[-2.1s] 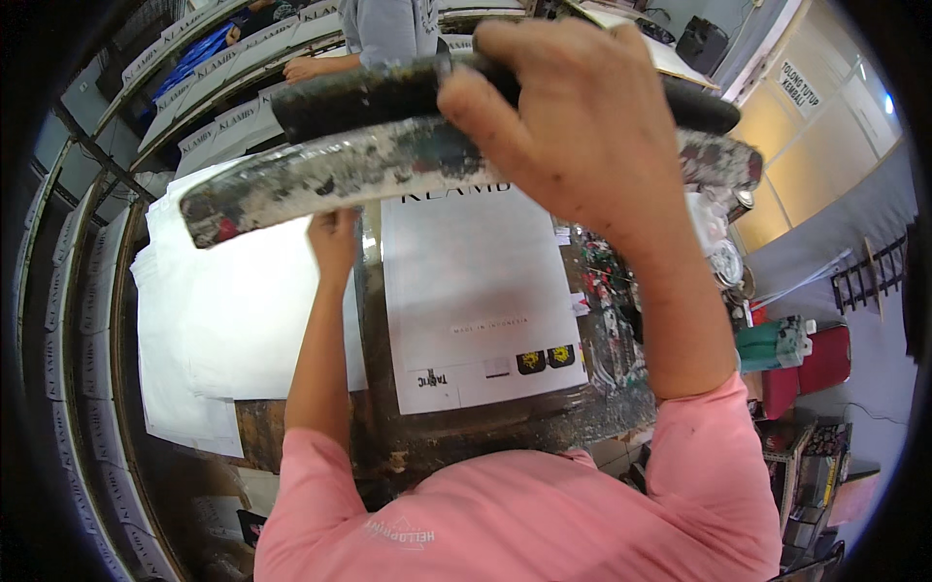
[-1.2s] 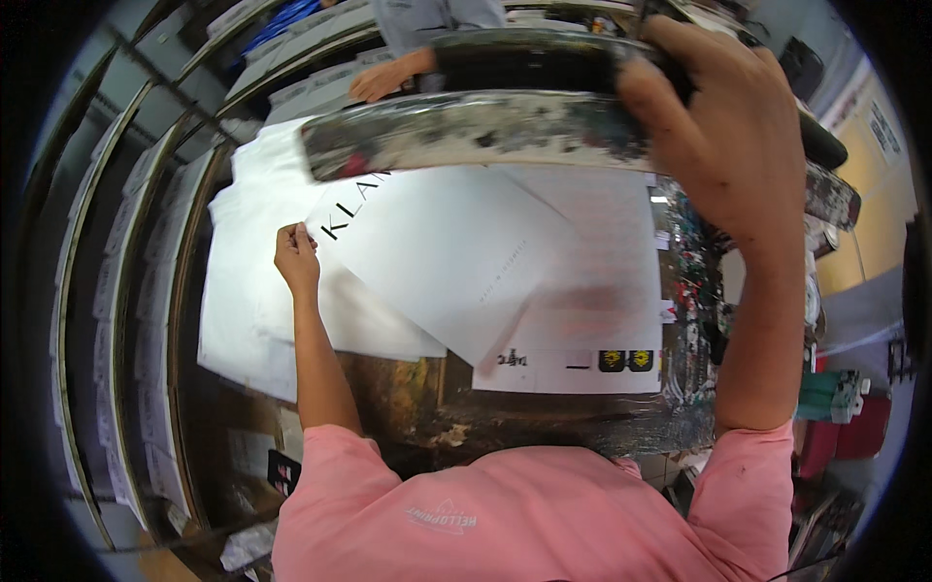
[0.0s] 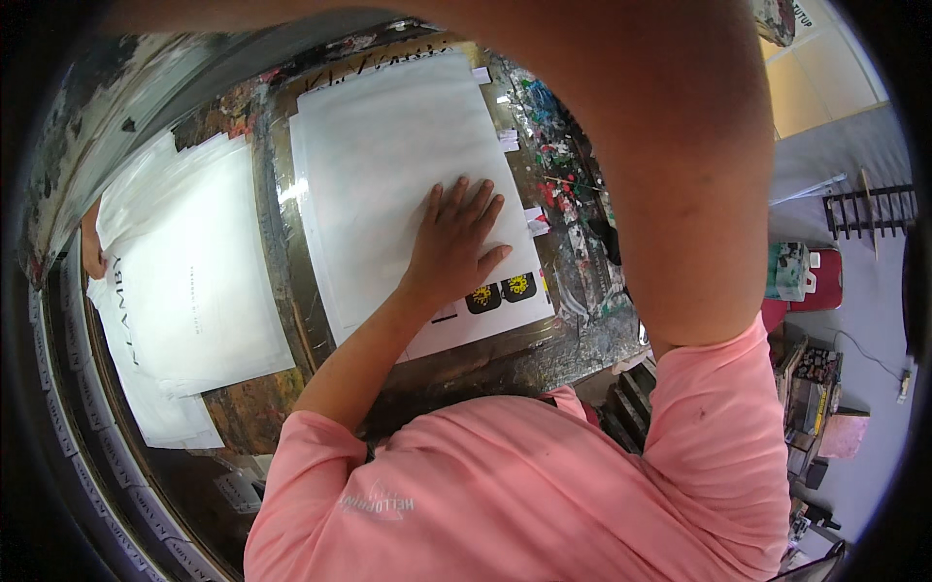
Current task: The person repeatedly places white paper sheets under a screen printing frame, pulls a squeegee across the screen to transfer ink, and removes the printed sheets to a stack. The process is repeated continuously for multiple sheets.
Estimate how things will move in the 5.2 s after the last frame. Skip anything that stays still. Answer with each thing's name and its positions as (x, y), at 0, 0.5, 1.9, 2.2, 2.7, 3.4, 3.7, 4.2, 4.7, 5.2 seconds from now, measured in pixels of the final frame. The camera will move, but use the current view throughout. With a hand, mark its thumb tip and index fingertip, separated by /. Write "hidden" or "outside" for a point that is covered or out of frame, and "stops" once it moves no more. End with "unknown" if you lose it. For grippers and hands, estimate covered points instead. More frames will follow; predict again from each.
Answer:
wooden screen printing frame: (248, 51) (207, 59) (407, 184) (405, 177) (402, 191) (197, 88) (158, 44) (205, 95) (240, 129) (183, 110)
black squeegee: hidden hidden (389, 112) (431, 234) (449, 304) outside hidden outside (289, 0) (362, 136)
white paper sheet: (408, 189) (385, 174) (385, 174) (385, 174) (385, 174) (385, 174) (385, 152) (237, 247) (181, 304) (181, 304)
white paper sheet: hidden (198, 278) (198, 278) (198, 278) (198, 278) (198, 278) (198, 278) (221, 281) (248, 285) (396, 189)
left hand: (506, 251)/(496, 201) (299, 226)/(266, 196) (363, 379)/(310, 358) (352, 369)/(311, 351) (346, 356)/(289, 328) (275, 140)/(275, 139) (304, 124)/(293, 126) (168, 224)/(166, 225) (241, 302)/(235, 278) (471, 245)/(456, 177)
right hand: (296, 50)/(437, 3) (181, 24)/outside (367, 135)/(373, 110) (412, 264)/(412, 234) (418, 324)/(423, 291) (179, 2)/outside unknown

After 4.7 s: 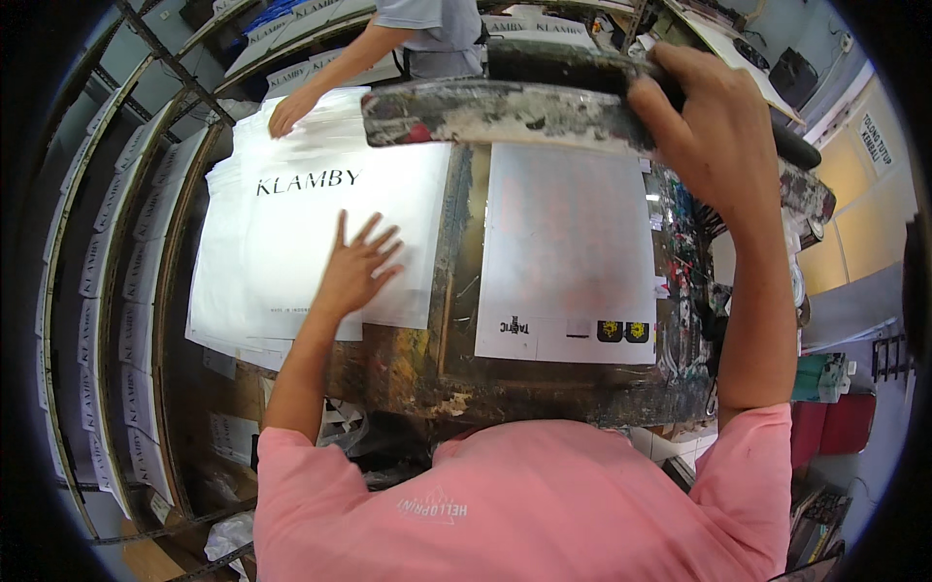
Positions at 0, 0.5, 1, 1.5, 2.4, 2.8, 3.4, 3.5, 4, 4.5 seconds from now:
wooden screen printing frame: (590, 122) (617, 97) (602, 164) (592, 202) (568, 211) (575, 207) (612, 101) (608, 69) (600, 20) (606, 68)
black squeegee: (655, 84) (644, 168) (629, 234) (614, 283) (572, 140) (609, 279) (671, 63) (667, 31) outside (677, 35)
white paper sheet: (400, 247) (561, 227) (575, 226) hidden hidden hidden (588, 211) (584, 206) (574, 212) (509, 204)
left hand: (386, 258)/(389, 237) (604, 292)/(609, 236) (626, 305)/(625, 243) (478, 321)/(425, 261) (485, 364)/(437, 302) (488, 346)/(434, 291) (473, 142)/(467, 139) (494, 135)/(489, 130) (503, 136)/(500, 133) (399, 147)/(399, 154)
right hand: (638, 72)/(657, 51) (631, 33)/(680, 74) unknown

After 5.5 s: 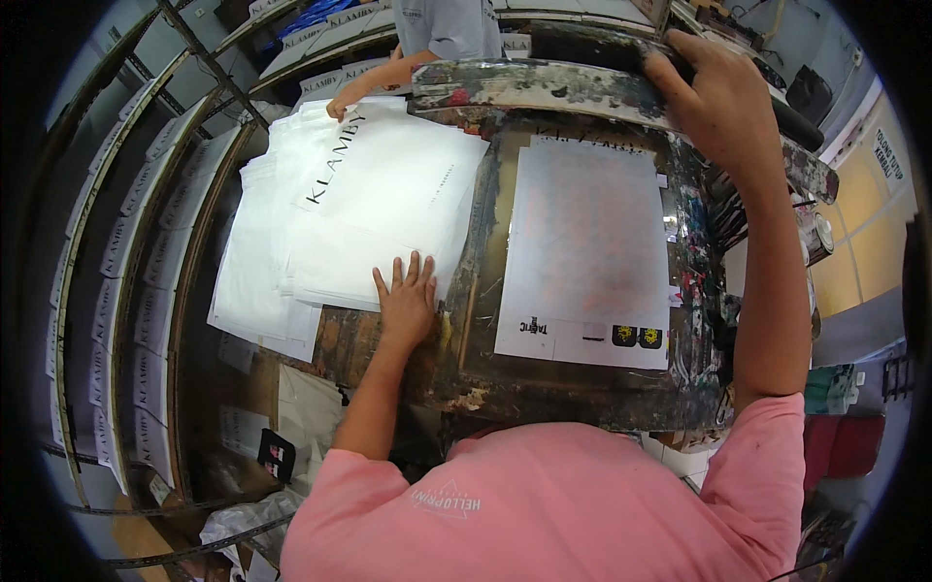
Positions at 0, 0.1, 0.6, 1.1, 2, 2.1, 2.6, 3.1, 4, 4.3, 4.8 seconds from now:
wooden screen printing frame: (619, 99) (621, 92) (639, 108) (627, 101) (597, 232) (592, 230) (593, 233) (587, 214) (618, 82) (615, 68) (622, 126)
black squeegee: (684, 70) (687, 62) (606, 61) (617, 208) (607, 325) (605, 334) (598, 173) (621, 273) (674, 46) (673, 32) (685, 90)
white paper sheet: (364, 269) (368, 261) (587, 228) (599, 240) hidden hidden hidden hidden (588, 237) (590, 219) (431, 195)
left hand: (436, 277)/(424, 251) (435, 272)/(430, 251) (618, 356)/(612, 281) (642, 365)/(637, 299) (502, 353)/(458, 294) (500, 358)/(458, 303) (501, 371)/(455, 314) (510, 355)/(462, 290) (523, 148)/(523, 141) (512, 136)/(510, 129) (328, 185)/(329, 191)
right hand: (650, 58)/(668, 44) (649, 52)/(667, 34) (663, 56)/(703, 107) (642, 7)/(690, 64) (588, 338)/(593, 314) (584, 354)/(585, 322) (575, 183)/(579, 165) (598, 281)/(609, 268) (638, 34)/(676, 46) (639, 22)/(674, 35) (646, 76)/(679, 79)

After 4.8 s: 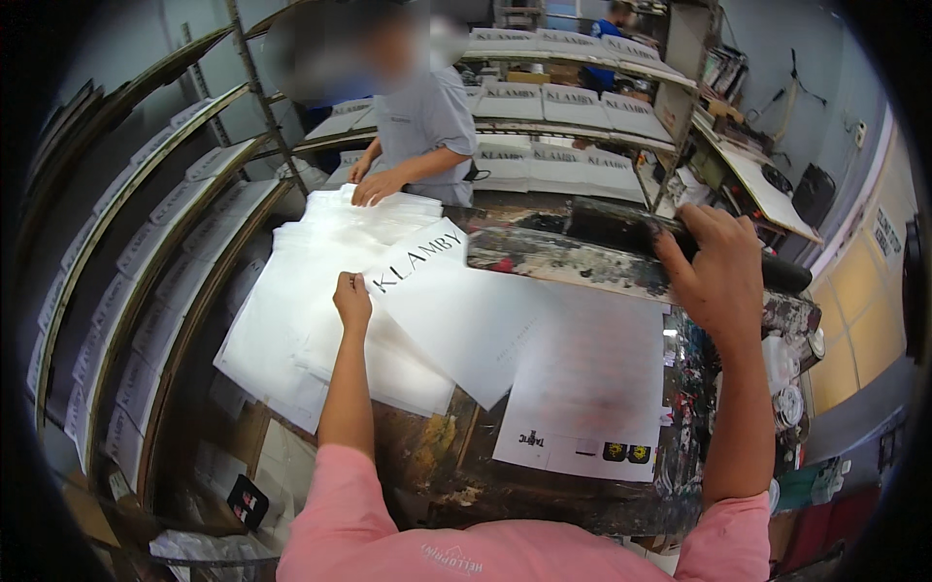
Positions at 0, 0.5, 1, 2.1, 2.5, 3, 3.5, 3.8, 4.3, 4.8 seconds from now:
wooden screen printing frame: (633, 276) (633, 270) (638, 252) (657, 271) (654, 273) (642, 251) (633, 301) (602, 342) (597, 343) (593, 349)
black squeegee: (692, 244) (688, 246) (695, 229) (696, 243) (694, 250) (690, 257) (687, 265) (623, 396) (612, 260) (611, 292)
white paper sheet: (459, 313) (423, 294) (423, 294) hidden hidden hidden hidden hidden hidden hidden
white paper sheet: (396, 321) (393, 326) (391, 331) (490, 343) (605, 359) (609, 360) (606, 406) stops
left hand: (358, 271)/(357, 277) (317, 315)/(298, 307) (317, 292)/(299, 289) (536, 398)/(542, 373) (627, 421)/(637, 392) (615, 450)/(617, 410) (524, 358)/(468, 297) (508, 446)/(472, 396) (503, 473)/(464, 413) (494, 466)/(466, 430)
right hand: (660, 233)/(688, 232) (671, 236)/(689, 222) (689, 222)/(706, 205) (654, 214)/(682, 223) (668, 222)/(691, 241) (659, 192)/(692, 224) (638, 260)/(674, 235) (611, 405)/(604, 380) (601, 264)/(594, 251) (587, 297)/(596, 285)

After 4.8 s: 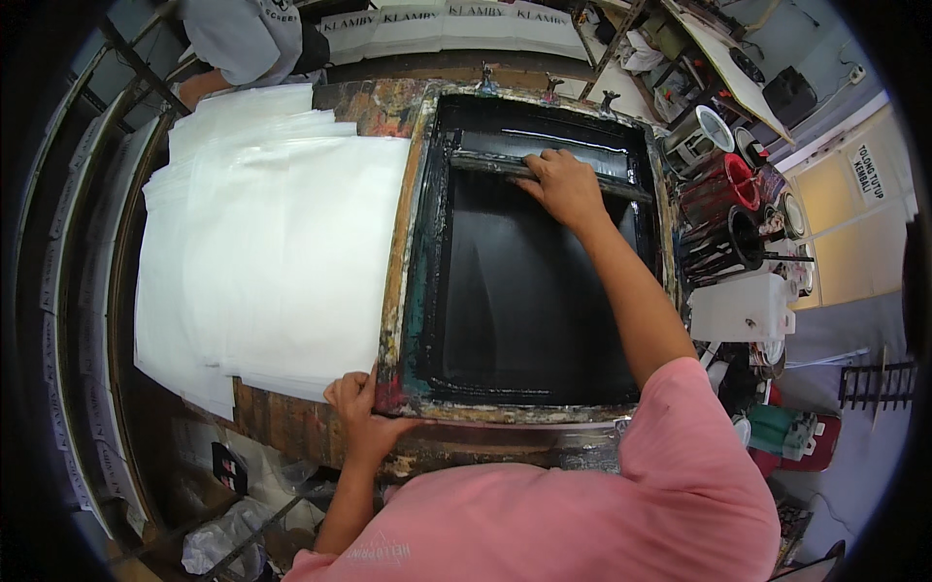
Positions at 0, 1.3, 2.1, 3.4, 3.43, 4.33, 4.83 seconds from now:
wooden screen printing frame: (532, 255) (578, 298) (675, 99) (637, 260) (658, 259) (566, 276) (544, 257)
black squeegee: (553, 176) (637, 338) (762, 51) hidden hidden (578, 375) (549, 329)
white paper sheet: (540, 542) (540, 542) (547, 262) (367, 492) (367, 492) hidden hidden
white paper sheet: (306, 262) hidden hidden (533, 273) (537, 272) hidden hidden
left hand: (426, 420)/(383, 382) (356, 373)/(264, 290) (461, 129)/(459, 141) (575, 421)/(573, 337) (578, 422)/(577, 338) (421, 400)/(372, 326) (423, 416)/(378, 366)
right hand: (519, 183)/(531, 165) (582, 348)/(631, 304) (722, 26)/(745, 79) (740, 211)/(741, 252) (745, 212)/(744, 252) (536, 384)/(559, 337) (519, 348)/(524, 312)

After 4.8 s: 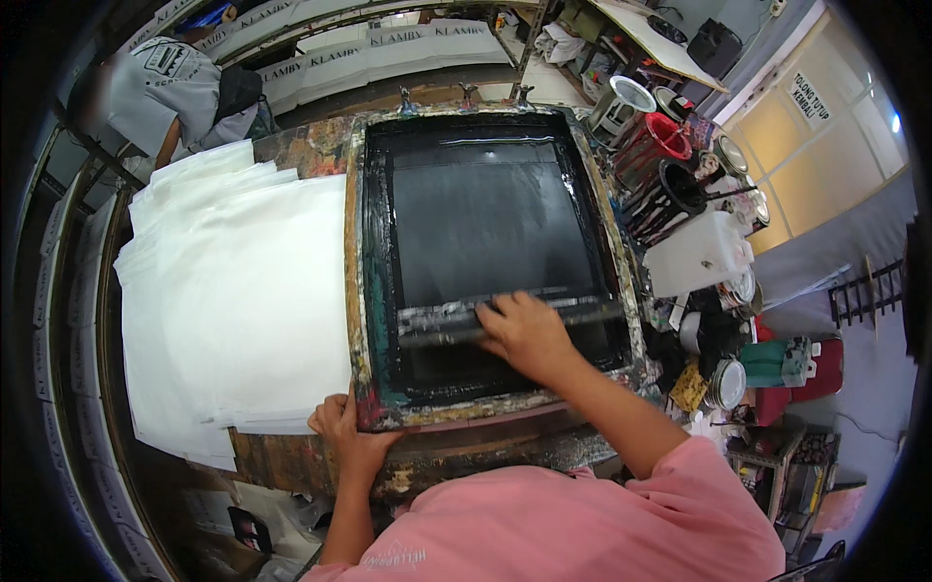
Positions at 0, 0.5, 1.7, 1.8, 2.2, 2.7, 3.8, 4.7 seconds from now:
wooden screen printing frame: (492, 255) (491, 260) (628, 109) (623, 105) (577, 163) (500, 175) (545, 147) (482, 254)
black squeegee: (510, 320) (483, 161) (631, 41) (629, 36) (605, 77) (614, 104) hidden (479, 139)
white paper sheet: hidden hidden (472, 288) (469, 285) (377, 267) (223, 323) (223, 323) hidden
white paper sheet: (277, 298) (277, 298) (277, 298) (277, 298) (277, 298) (277, 298) (482, 271) hidden
left hand: (412, 430)/(359, 391) (413, 430)/(352, 386) (388, 167)/(392, 153) (387, 160)/(387, 156) (236, 272)/(241, 279) (322, 387)/(274, 351) (579, 387)/(571, 317) (425, 435)/(360, 392)
right hand: (486, 345)/(482, 309) (448, 183)/(461, 168) (494, 7)/(559, 18) outside/(554, 10) (501, 76)/(570, 63) (525, 82)/(571, 33) (550, 20)/(617, 77) (458, 153)/(452, 136)

